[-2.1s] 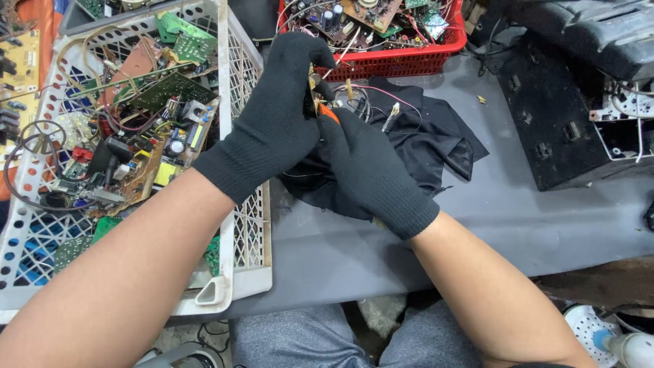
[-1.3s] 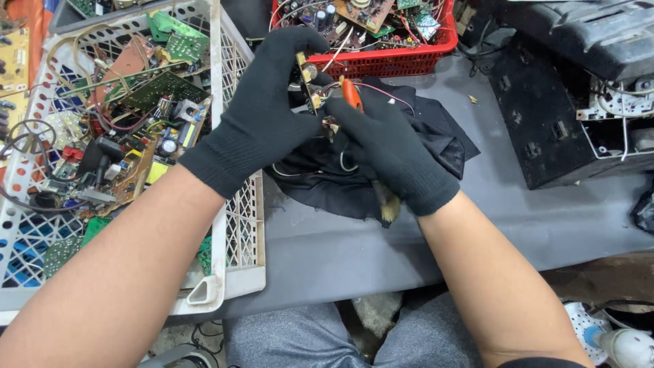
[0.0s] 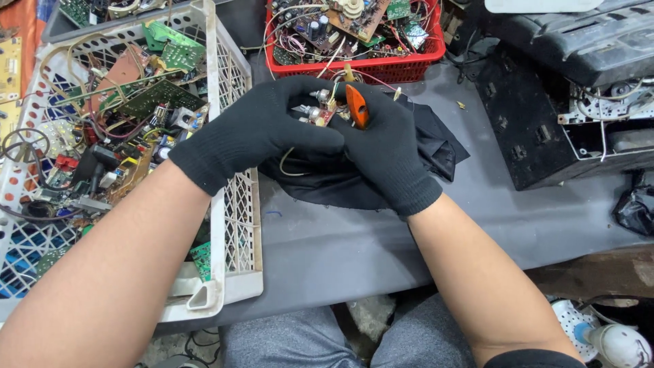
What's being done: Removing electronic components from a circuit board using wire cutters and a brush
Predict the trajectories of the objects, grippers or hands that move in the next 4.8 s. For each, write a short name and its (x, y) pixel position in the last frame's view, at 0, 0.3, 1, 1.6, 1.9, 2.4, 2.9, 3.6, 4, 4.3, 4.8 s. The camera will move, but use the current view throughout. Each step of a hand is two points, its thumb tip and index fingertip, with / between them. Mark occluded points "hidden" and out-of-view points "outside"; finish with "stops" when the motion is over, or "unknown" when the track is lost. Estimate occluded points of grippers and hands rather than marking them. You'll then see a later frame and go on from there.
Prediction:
orange-handled wire cutters: (357, 106) (355, 96) (328, 109) (324, 112) (325, 109) (326, 109) (326, 108) (338, 96) (338, 112) (340, 121) (332, 123)
left hand: (338, 139)/(345, 94) (324, 82)/(329, 93) (330, 153)/(332, 89) (333, 155)/(327, 87) (330, 153)/(331, 85) (326, 151)/(332, 88) (329, 151)/(334, 85) (331, 151)/(338, 96) (328, 140)/(341, 82) (328, 146)/(341, 109) (317, 155)/(336, 116)
right hand: (339, 116)/(339, 86) (327, 103)/(340, 99) (332, 140)/(317, 148) (326, 119)/(329, 146) (327, 114)/(322, 143) (327, 127)/(317, 131) (329, 123)/(318, 120) (337, 115)/(330, 107) (325, 144)/(332, 125) (346, 127)/(332, 111) (331, 110)/(320, 142)

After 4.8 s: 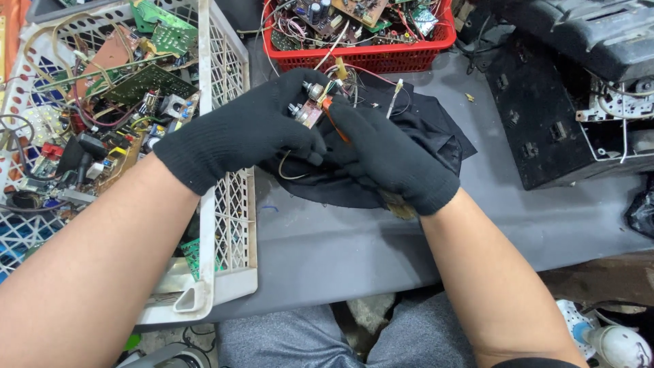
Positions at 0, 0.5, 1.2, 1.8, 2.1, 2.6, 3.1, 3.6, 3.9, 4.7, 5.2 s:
small circuit board with knobs and wires: (312, 104) (313, 104) (312, 101) (313, 102) (312, 98) (318, 121) (303, 105) (322, 71) (308, 92) (311, 99) (309, 97)
orange-handled wire cutters: (332, 116) (332, 118) (333, 120) (332, 118) (336, 119) (359, 120) (360, 108) (366, 105) (351, 128) (349, 139) (335, 141)
left hand: (315, 150)/(336, 108) (310, 152)/(338, 106) (310, 146)/(339, 101) (312, 148)/(342, 100) (306, 140)/(335, 101) (308, 149)/(357, 106) (304, 42)/(351, 106) (332, 120)/(311, 5) (312, 126)/(329, 21) (322, 135)/(335, 25) (325, 127)/(333, 62)
right hand: (332, 101)/(318, 135) (328, 125)/(335, 139) (334, 95)/(344, 139) (330, 135)/(331, 127) (331, 89)/(352, 144) (348, 124)/(322, 102) (339, 109)/(350, 123) (336, 99)/(365, 123) (332, 126)/(325, 114) (319, 133)/(314, 112) (324, 137)/(309, 105)

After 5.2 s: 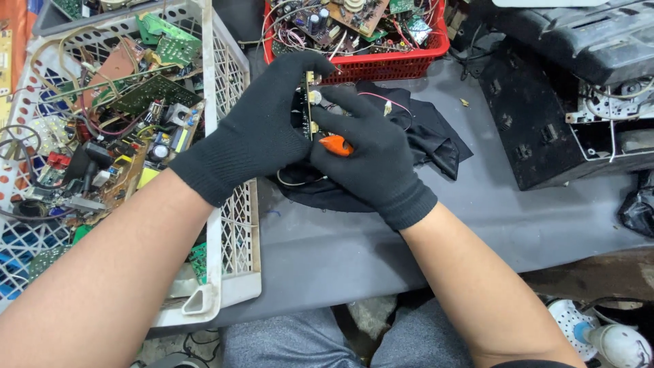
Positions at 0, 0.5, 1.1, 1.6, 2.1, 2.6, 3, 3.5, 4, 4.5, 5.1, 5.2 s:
orange-handled wire cutters: (336, 145) (343, 140) (348, 133) (343, 137) (343, 135) stops
left hand: (327, 132)/(333, 70) (321, 133)/(331, 78) (338, 138)/(333, 84) (333, 138)/(340, 94) (331, 139)/(341, 93) (331, 139)/(340, 93) (324, 139)/(340, 94) (325, 136)/(339, 96) stops
right hand: (325, 142)/(311, 111) (326, 136)/(317, 112) (324, 133)/(322, 126) (329, 147)/(322, 131) (330, 147)/(325, 134) (330, 146)/(325, 132) (332, 143)/(325, 129) (330, 145)/(324, 128) (328, 149)/(324, 131) (328, 147)/(322, 125) stops

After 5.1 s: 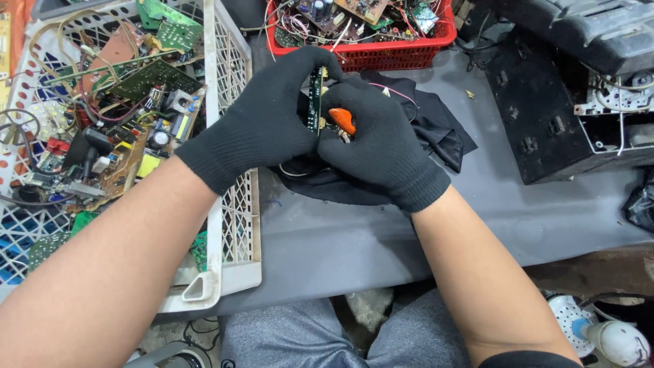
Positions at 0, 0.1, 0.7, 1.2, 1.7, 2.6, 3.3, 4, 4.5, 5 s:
orange-handled wire cutters: (342, 121) (342, 120) (341, 121) (363, 114) (351, 126) (340, 130) (362, 110) (349, 119) (351, 120) (352, 123)
left hand: (332, 126)/(341, 82) (330, 125)/(339, 83) (327, 126)/(336, 81) (325, 123)/(339, 68) (315, 122)/(337, 60) (325, 116)/(335, 68) (328, 124)/(340, 62) (333, 133)/(344, 77) (328, 137)/(345, 81) (333, 139)/(347, 83)
right hand: (331, 136)/(322, 111) (330, 136)/(324, 113) (332, 133)/(322, 112) (325, 119)/(324, 98) (322, 118)/(318, 98) (329, 126)/(314, 97) (318, 123)/(319, 105) (322, 131)/(323, 118) (322, 131)/(324, 123) (318, 132)/(325, 126)

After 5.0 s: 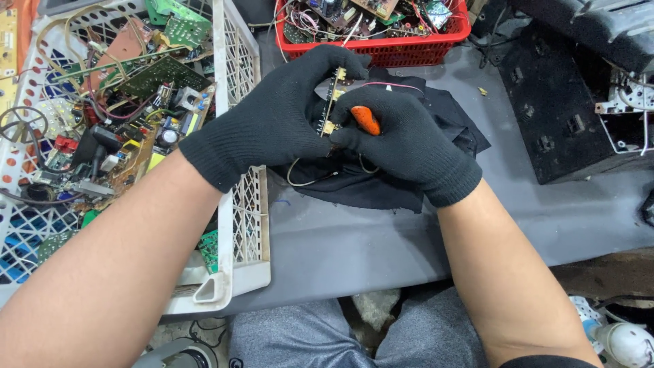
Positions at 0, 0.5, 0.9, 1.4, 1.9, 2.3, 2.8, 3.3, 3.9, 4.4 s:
small circuit board with knobs and wires: (333, 100) (330, 94) (322, 82) (324, 84) (325, 82) (325, 75) (344, 79) (360, 61) (353, 72) (351, 71)
orange-handled wire cutters: (366, 121) (363, 116) (350, 131) (347, 123) (373, 100) (367, 105) (366, 96) (383, 79) (373, 87) (374, 84)
left hand: (347, 137)/(363, 79) (339, 132)/(359, 69) (344, 120)/(347, 59) (340, 114)/(348, 60) (325, 122)/(352, 56) (319, 113)/(349, 43) (353, 31)/(367, 16) (366, 17)/(389, 32) (358, 24)/(388, 40) (356, 31)/(378, 40)
right hand: (331, 130)/(338, 123) (332, 125)/(336, 115) (335, 122)/(327, 97) (338, 120)/(329, 96) (355, 96)/(342, 76) (323, 125)/(326, 100) (331, 111)/(349, 92) (344, 97)/(362, 77) (339, 105)/(356, 88) (341, 105)/(356, 85)

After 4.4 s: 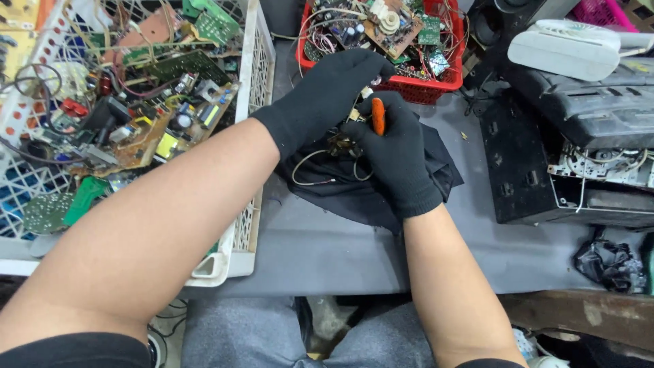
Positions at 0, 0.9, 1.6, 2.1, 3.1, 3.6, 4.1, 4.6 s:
orange-handled wire cutters: (378, 116) (378, 120) (379, 119) (378, 120) (370, 122) (370, 118) stops
left hand: (372, 71)/(388, 80) (379, 59)/(393, 75) (383, 65)/(396, 76) (380, 66)/(393, 81) (376, 69)/(388, 83) (374, 68)/(384, 86) (374, 71)/(384, 88) (368, 67)/(379, 84)
right hand: (347, 127)/(363, 113) (365, 122)/(357, 111) (362, 126)/(363, 113) (362, 128)/(363, 114) (355, 132)/(359, 117) (355, 130)/(357, 113) (353, 131)/(356, 117) (350, 132)/(356, 118)

